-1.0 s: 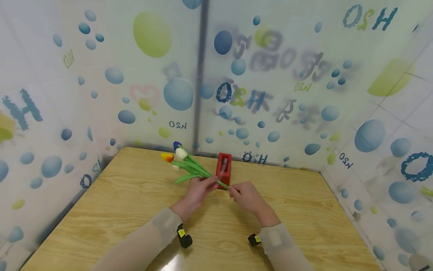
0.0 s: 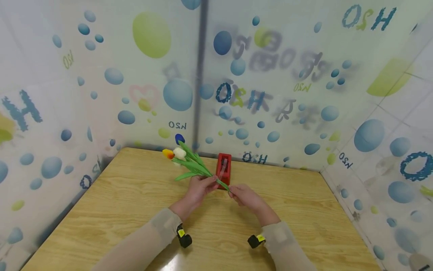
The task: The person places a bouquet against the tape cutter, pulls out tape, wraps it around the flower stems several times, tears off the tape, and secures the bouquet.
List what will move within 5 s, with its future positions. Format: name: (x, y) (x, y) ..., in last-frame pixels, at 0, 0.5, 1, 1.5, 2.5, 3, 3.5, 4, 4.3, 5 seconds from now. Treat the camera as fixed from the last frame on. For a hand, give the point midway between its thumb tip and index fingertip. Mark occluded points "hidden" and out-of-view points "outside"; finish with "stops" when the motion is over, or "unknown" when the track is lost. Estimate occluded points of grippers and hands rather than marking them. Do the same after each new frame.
bouquet of artificial tulips: (199, 168) (199, 168) (201, 169) (202, 169) (200, 169) (202, 169) (200, 169) (197, 173) (196, 175) (195, 178)

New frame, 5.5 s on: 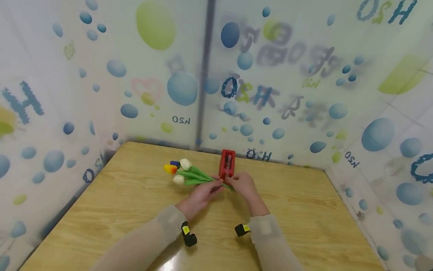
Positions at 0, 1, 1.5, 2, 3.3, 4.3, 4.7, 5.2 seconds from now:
bouquet of artificial tulips: (200, 177) (201, 178) (200, 178) (200, 179) (200, 178) (204, 170) (209, 163) (212, 156)
left hand: (217, 181) (217, 183) (217, 183) (217, 183) (216, 183) (221, 178) (221, 171) (221, 168)
right hand: (225, 182) (224, 179) (224, 178) (223, 177) (223, 177) (235, 175) (226, 179) (223, 183)

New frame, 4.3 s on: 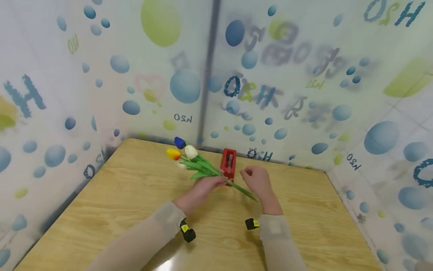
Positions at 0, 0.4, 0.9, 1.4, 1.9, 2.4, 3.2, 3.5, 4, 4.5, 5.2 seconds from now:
bouquet of artificial tulips: (206, 169) (210, 162) (214, 155) (247, 134) (238, 136) (234, 133) (238, 133) (240, 134) (246, 141) (244, 140) (240, 140)
left hand: (222, 177) (223, 170) (223, 167) (226, 169) (235, 187) (232, 183) (232, 180) (232, 181) (234, 189) stops
right hand: (236, 175) (227, 178) (224, 182) (238, 167) (231, 170) (234, 162) (233, 171) (237, 169) (239, 169) (236, 171) (234, 170)

